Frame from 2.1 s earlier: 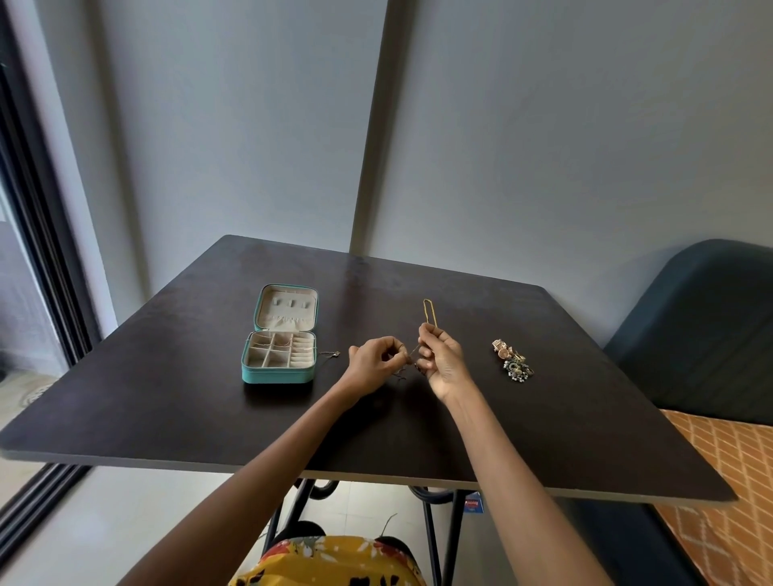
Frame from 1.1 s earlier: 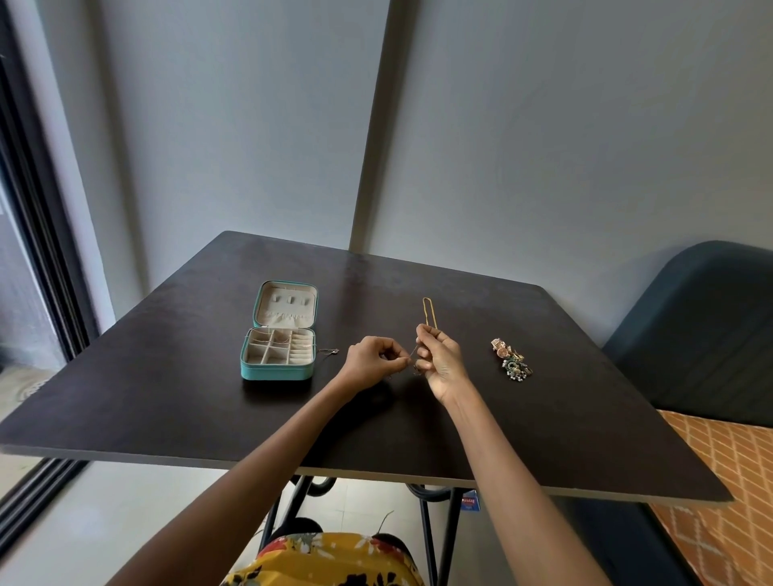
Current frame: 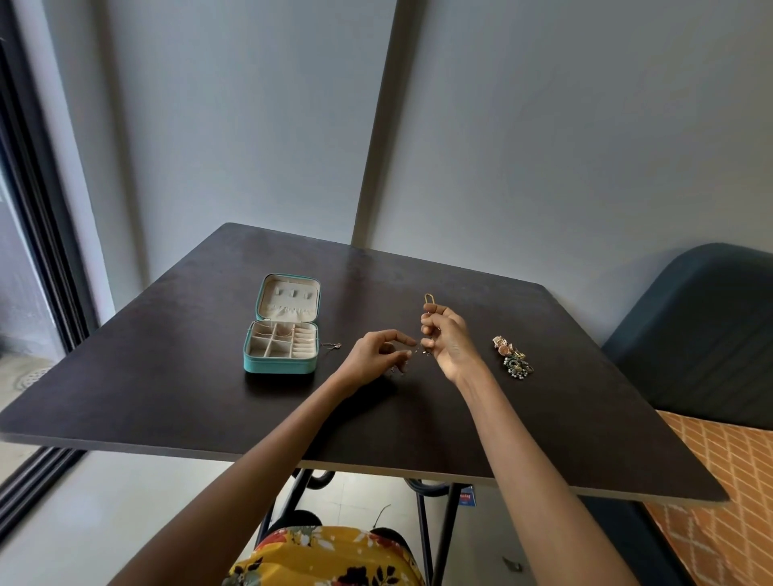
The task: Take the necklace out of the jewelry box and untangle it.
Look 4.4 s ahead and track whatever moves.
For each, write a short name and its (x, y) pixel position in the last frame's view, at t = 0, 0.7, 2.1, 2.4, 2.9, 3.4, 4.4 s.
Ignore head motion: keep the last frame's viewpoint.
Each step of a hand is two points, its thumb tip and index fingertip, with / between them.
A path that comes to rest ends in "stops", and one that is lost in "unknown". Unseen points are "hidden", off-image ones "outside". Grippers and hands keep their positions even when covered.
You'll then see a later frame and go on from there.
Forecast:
thin tangled necklace with small charms: (414, 353) (407, 354) (404, 362) (405, 360) (403, 358) (401, 356) (396, 357)
left hand: (409, 353)/(414, 350) (409, 351)/(407, 354) (407, 352)/(409, 356) (409, 351)/(409, 354) (407, 351)/(406, 350) (402, 345)/(400, 346) (394, 337)/(391, 338)
right hand: (424, 325)/(426, 310) (416, 324)/(418, 310) (409, 357)/(410, 346) (412, 352)/(409, 346) (407, 348)/(408, 349) (408, 343)/(407, 345) (399, 345)/(399, 344)

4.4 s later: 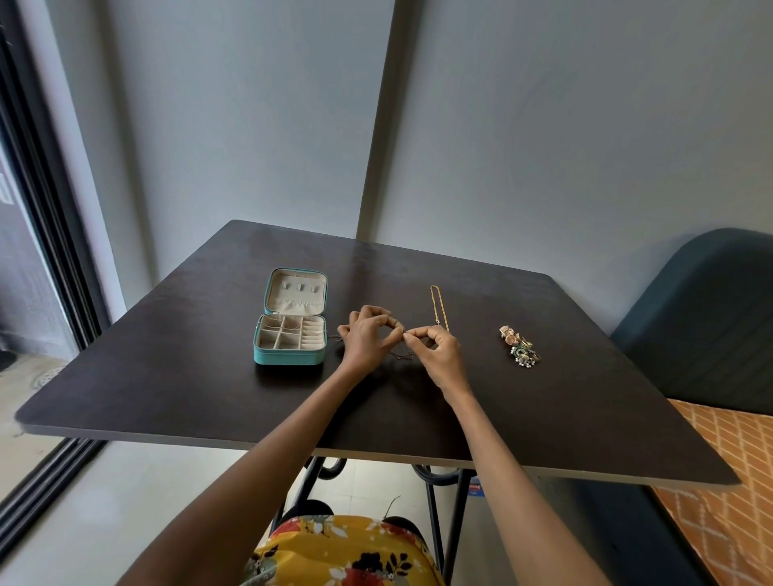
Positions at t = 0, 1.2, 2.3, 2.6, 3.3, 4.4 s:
left hand: (401, 328)/(397, 330) (413, 340)/(407, 344) (397, 332)/(395, 329) (396, 334)/(395, 329) (409, 338)/(408, 337) (396, 329)/(396, 332)
right hand: (405, 336)/(406, 335) (417, 336)/(412, 338) (425, 341)/(412, 338) (418, 342)/(409, 343) stops

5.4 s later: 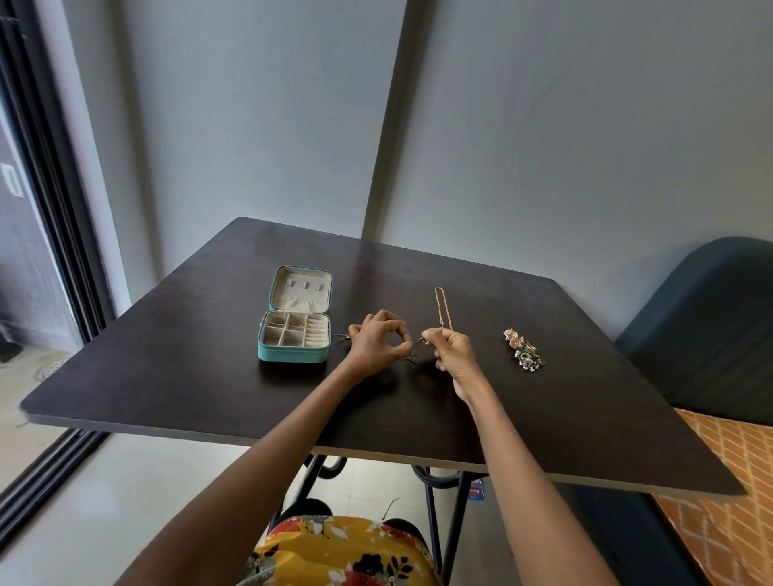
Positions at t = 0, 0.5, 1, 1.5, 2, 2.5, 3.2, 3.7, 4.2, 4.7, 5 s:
left hand: (410, 344)/(407, 345) (412, 343)/(410, 344) (402, 336)/(404, 336) (403, 340)/(402, 335) (411, 347)/(410, 347) (412, 344)/(410, 343) (411, 338)/(404, 326) (413, 339)/(403, 326) (408, 335)/(408, 326) (406, 332)/(400, 321) (407, 330)/(398, 319)

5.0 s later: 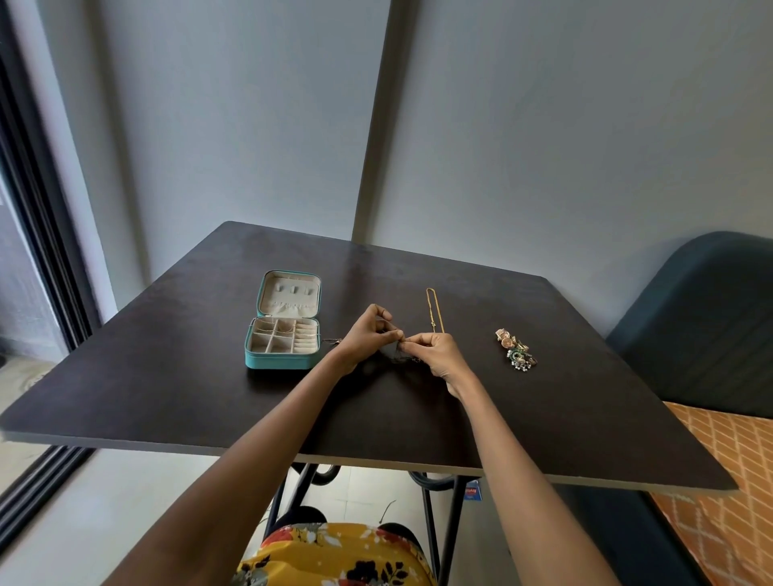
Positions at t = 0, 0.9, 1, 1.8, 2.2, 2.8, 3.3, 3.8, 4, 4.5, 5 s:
left hand: (398, 333)/(389, 322) (400, 334)/(394, 326) (403, 331)/(397, 327) (401, 335)/(397, 341) (402, 333)/(400, 340) (406, 336)/(404, 337) stops
right hand: (401, 345)/(400, 347) (405, 341)/(403, 347) (406, 340)/(406, 347) (406, 339)/(405, 345) (406, 338)/(406, 345) (411, 335)/(409, 342) (407, 340)/(408, 340) (412, 337)/(408, 339) (409, 340)/(407, 340) (412, 333)/(408, 341) (407, 334)/(404, 337)

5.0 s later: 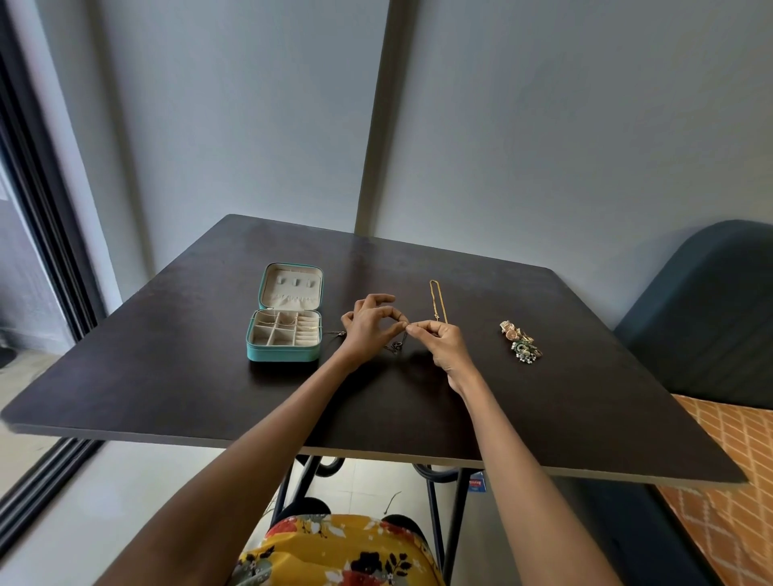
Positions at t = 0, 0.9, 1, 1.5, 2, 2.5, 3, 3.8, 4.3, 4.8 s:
thin tangled necklace with small charms: (400, 342) (401, 343) (403, 344) (404, 342) (398, 340) (419, 331) (427, 331) (423, 339) (422, 353) (421, 352)
left hand: (405, 325)/(403, 325) (399, 317)/(399, 324) (400, 317)/(402, 324) (405, 327)/(401, 332) (395, 320)/(396, 323) (397, 321)/(399, 321) (408, 323)/(403, 338) (403, 319)/(403, 302) (412, 333)/(412, 315) (412, 334)/(416, 318)
right hand: (409, 326)/(407, 329) (419, 325)/(417, 331) (419, 325)/(417, 331) (414, 326)/(411, 332) (419, 324)/(416, 332) (435, 316)/(441, 331) (445, 314)/(452, 329) (430, 334)/(437, 343) (413, 332)/(411, 334) (419, 331)/(414, 334)

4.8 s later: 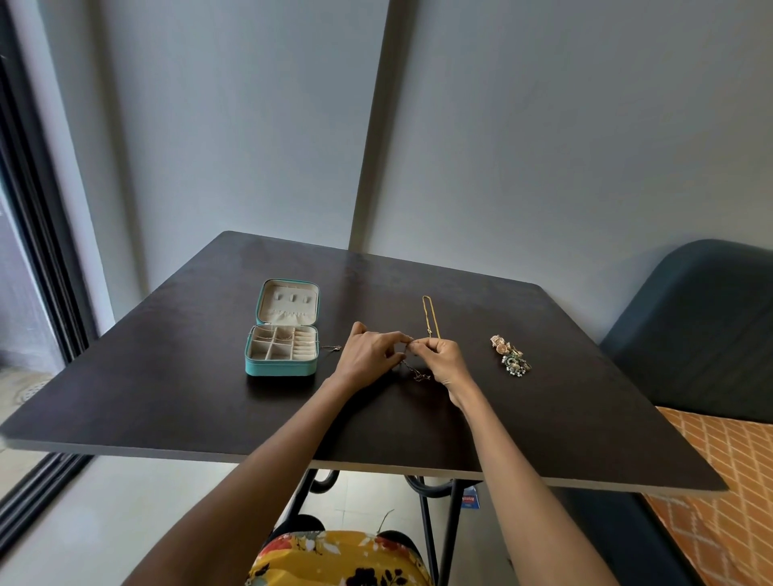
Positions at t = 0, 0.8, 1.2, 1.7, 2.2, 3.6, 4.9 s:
thin tangled necklace with small charms: (415, 366) (410, 363) (408, 363) (406, 363) (405, 365) (406, 362) (401, 360)
left hand: (406, 348)/(410, 333) (399, 338)/(405, 341) (401, 341)/(400, 349) (400, 341)/(400, 347) (397, 343)/(397, 349) (400, 343)/(400, 344) (399, 339)/(393, 326)

